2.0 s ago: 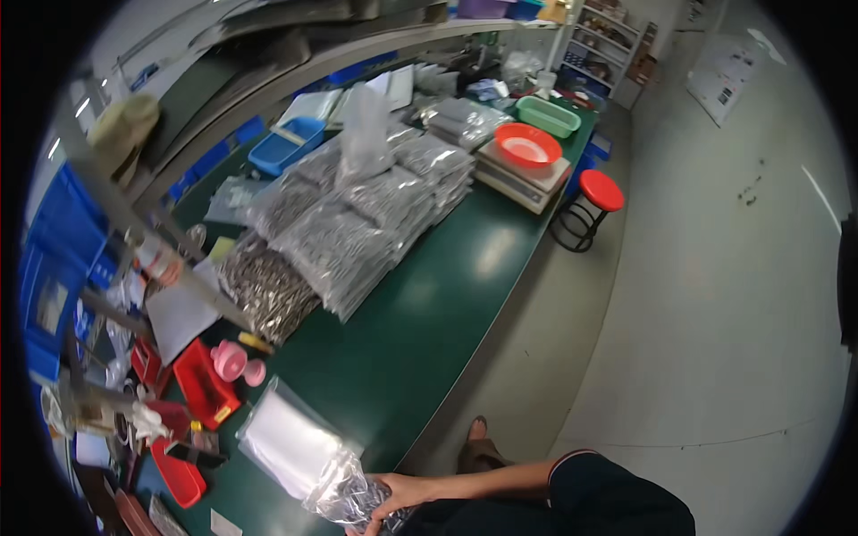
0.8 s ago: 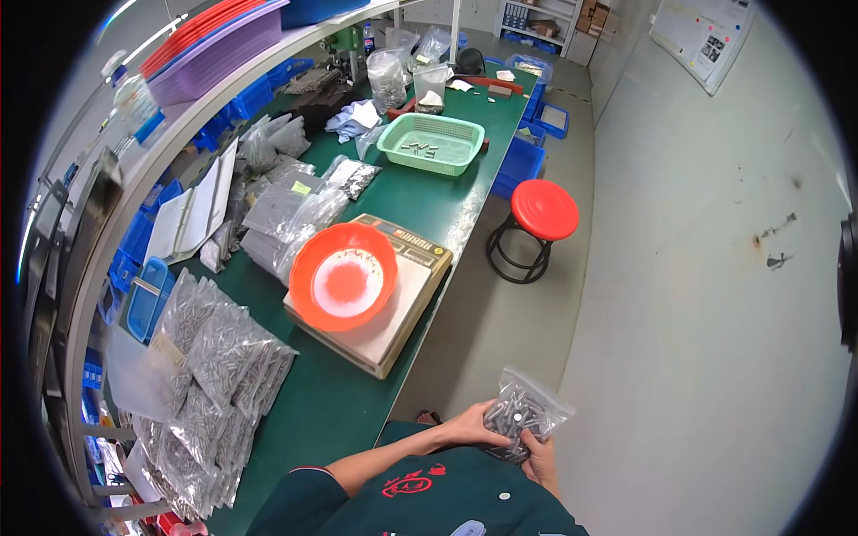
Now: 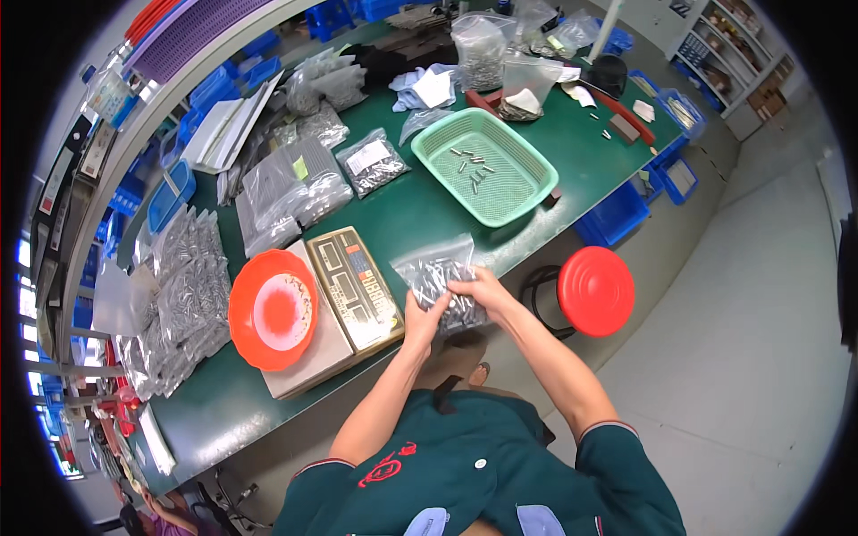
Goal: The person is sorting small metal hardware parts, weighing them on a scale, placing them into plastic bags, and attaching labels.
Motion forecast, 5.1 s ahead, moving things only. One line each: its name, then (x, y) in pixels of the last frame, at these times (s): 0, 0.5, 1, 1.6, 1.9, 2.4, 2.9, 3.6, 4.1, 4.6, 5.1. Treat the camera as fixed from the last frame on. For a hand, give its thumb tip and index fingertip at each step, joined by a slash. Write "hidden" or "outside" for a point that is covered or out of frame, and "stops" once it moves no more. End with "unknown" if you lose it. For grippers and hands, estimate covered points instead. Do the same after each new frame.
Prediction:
clear zip bag of metal pins: (441, 281) (423, 249) (425, 242) (425, 242) (425, 242) (425, 242) (416, 235) (419, 252) (418, 261) (417, 255) (419, 248)
left hand: (442, 298)/(427, 286) (430, 273)/(396, 259) (428, 252)/(408, 231) (421, 258)/(399, 241) (419, 267)/(398, 247) (417, 269)/(392, 259) (423, 276)/(411, 262) (442, 240)/(406, 230) unknown
right hand: (446, 287)/(443, 278) (458, 257)/(458, 251) (576, 163)/(573, 162) (580, 115)/(579, 121) (576, 120)/(576, 122) (567, 122)/(562, 125) (449, 229)/(441, 222) (412, 227)/(413, 225) (407, 233)/(405, 230) (411, 232)/(409, 229) (415, 223)/(413, 223)

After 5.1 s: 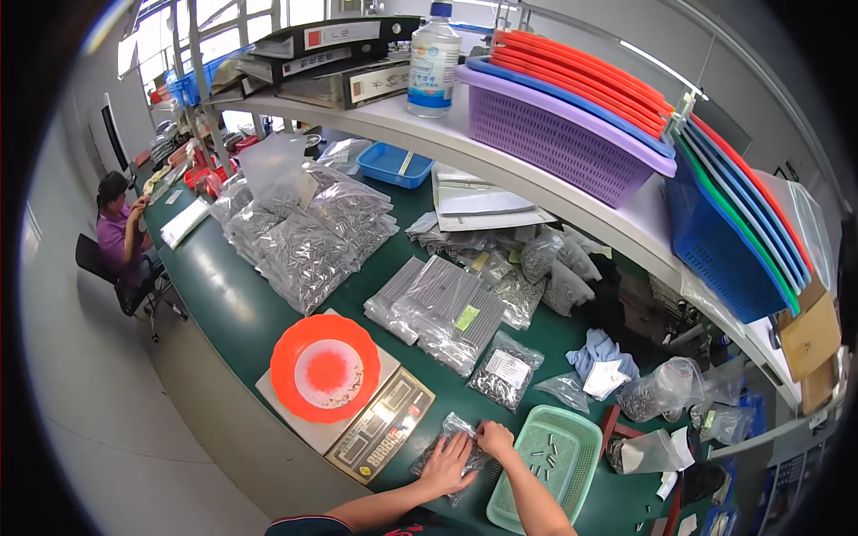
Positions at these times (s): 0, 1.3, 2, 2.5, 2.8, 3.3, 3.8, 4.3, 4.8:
green plastic basket with loose pins: (546, 470) (533, 476) (536, 473) (558, 495) outside outside (605, 527) stops
left hand: (472, 472)/(466, 441) (459, 471)/(458, 441) (454, 479)/(460, 459) (445, 465)/(451, 446) (442, 467)/(449, 450) (439, 468)/(447, 450) (451, 474)/(459, 457) (441, 469)/(440, 451) (423, 473)/(415, 454)
right hand: (476, 436)/(476, 432) (548, 534)/outside (544, 523)/(546, 516) outside outside outside outside (490, 466)/(491, 463) (484, 445)/(485, 448)

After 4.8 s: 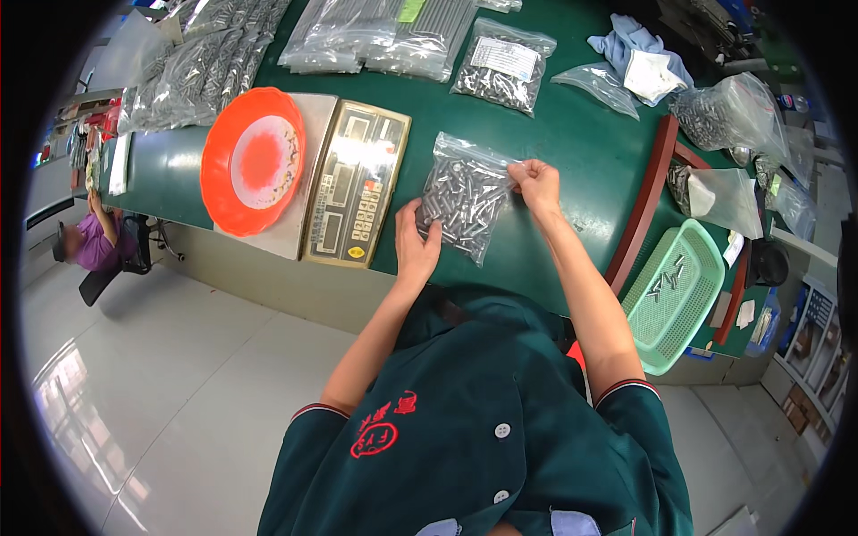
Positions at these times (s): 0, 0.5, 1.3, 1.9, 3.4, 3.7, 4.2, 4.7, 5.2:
clear zip bag of metal pins: (466, 196) (468, 196) (475, 189) (462, 185) (451, 226) (470, 232) (477, 229) (482, 215) (485, 213)
left hand: (432, 224)/(415, 201) (439, 224)/(415, 199) (469, 207)/(446, 165) (494, 204)/(477, 167) (450, 225)/(433, 211) (444, 229)/(435, 223) (443, 229)/(433, 228) (459, 234)/(457, 239) (486, 242)/(491, 239)
right hand: (504, 167)/(507, 171) (508, 167)/(511, 171) (499, 194)/(508, 194) (493, 139)/(516, 111) (472, 228)/(494, 240) (475, 237)/(502, 252) (483, 227)/(508, 243) (492, 208)/(517, 226) (514, 213)/(515, 219)

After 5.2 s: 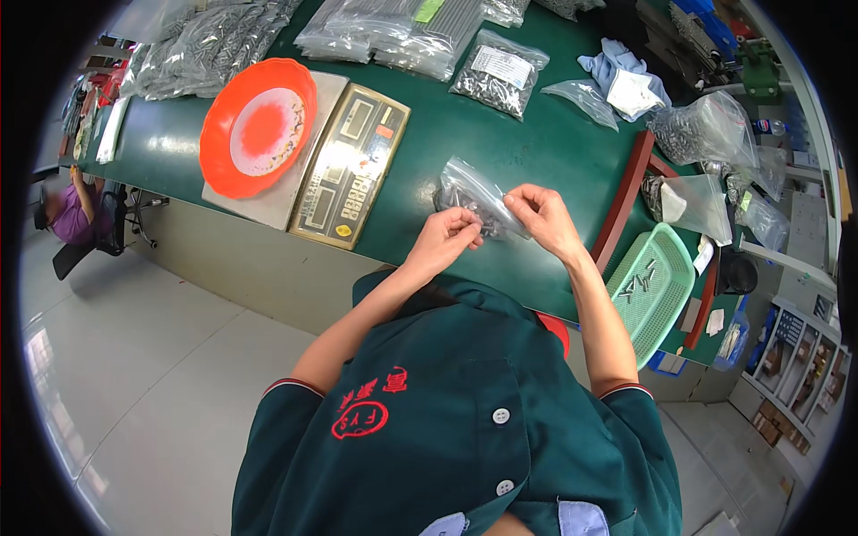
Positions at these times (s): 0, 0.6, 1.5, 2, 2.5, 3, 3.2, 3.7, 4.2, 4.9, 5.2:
left hand: (474, 227)/(478, 226) (478, 228)/(483, 231) (480, 228)/(484, 229) (478, 227)/(483, 227) (420, 185)/(420, 179) (436, 187)/(433, 179) (435, 189)/(430, 177) (439, 188)/(435, 167) (451, 226)/(433, 165) (464, 173)/(481, 170) (463, 164)/(478, 171)
right hand: (502, 201)/(502, 208) (505, 203)/(504, 209) (501, 213)/(502, 213) (500, 211)/(503, 212) (505, 235)/(510, 206) (489, 259)/(510, 210) (483, 260)/(508, 208) (471, 251)/(512, 191) (469, 247)/(505, 187) (493, 219)/(496, 192) (500, 208)/(495, 197)

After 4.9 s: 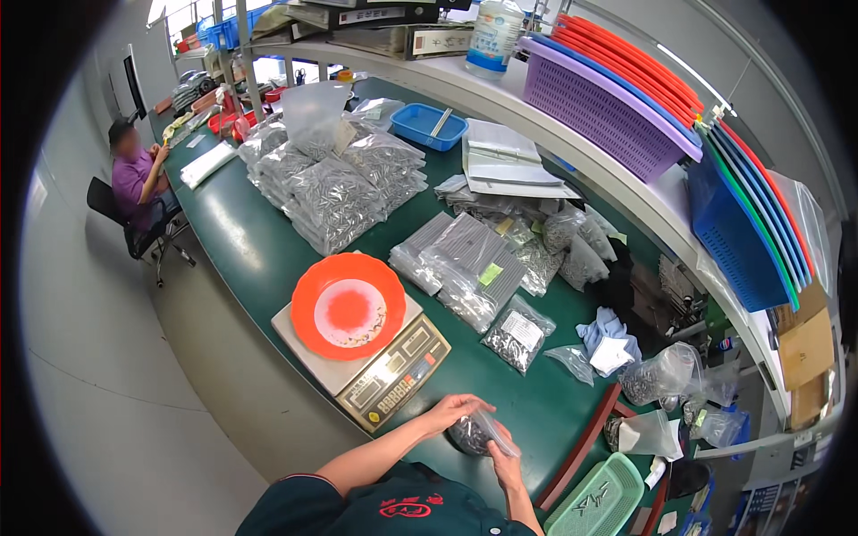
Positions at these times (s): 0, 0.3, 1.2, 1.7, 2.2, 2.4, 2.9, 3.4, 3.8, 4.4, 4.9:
left hand: (475, 407)/(487, 408) (474, 400)/(483, 408) (471, 405)/(479, 408) (475, 405)/(481, 410) (462, 395)/(470, 398) (456, 388)/(461, 390) (459, 382)/(466, 380) (474, 396)/(479, 390) (454, 403)/(460, 390) (451, 414)/(457, 400) (456, 435)/(457, 398)
right hand: (484, 444)/(490, 425) (492, 437)/(489, 428) (499, 439)/(498, 427) (508, 438)/(503, 432) (499, 435)/(495, 428) (518, 465)/(518, 456) outside outside (545, 511)/(526, 503) (528, 496)/(518, 493) (499, 485)/(511, 473)

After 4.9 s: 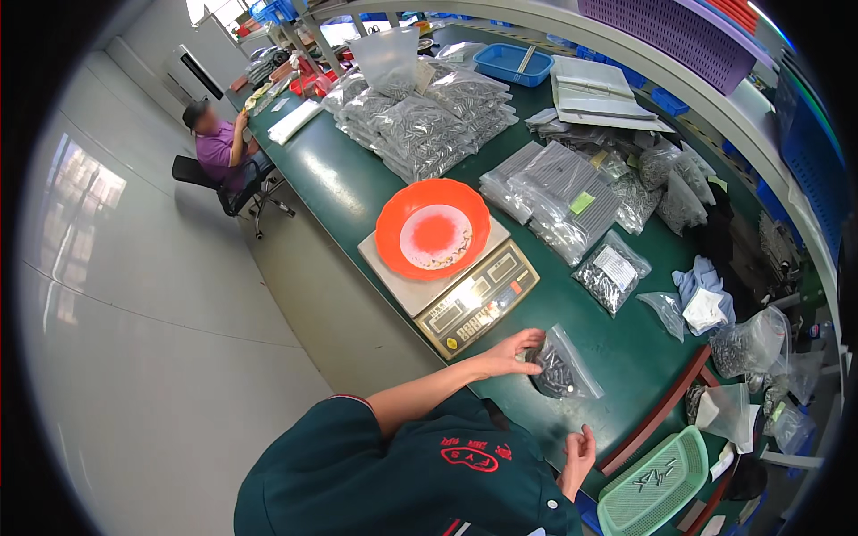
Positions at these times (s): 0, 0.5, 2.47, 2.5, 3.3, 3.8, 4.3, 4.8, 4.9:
green plastic basket with loose pins: (654, 485) (654, 485) (654, 485) (654, 485) (654, 485) (655, 492) (669, 500) (645, 358) (640, 354)
left hand: (533, 373)/(541, 335) (534, 391)/(557, 337) (567, 358)/(562, 328) (568, 361)/(568, 329) (584, 388)/(593, 354) (576, 390)/(591, 359) (573, 384)/(589, 354) (567, 378)/(585, 352) (567, 377)/(585, 351)
right hand: (567, 438)/(583, 428) (535, 401)/(583, 363) (570, 387)/(583, 381) (568, 391)/(580, 384) (596, 515)/(570, 497) (605, 527)/(593, 513) (603, 535)/(606, 528) (607, 412)/(602, 403) (604, 401)/(598, 394)

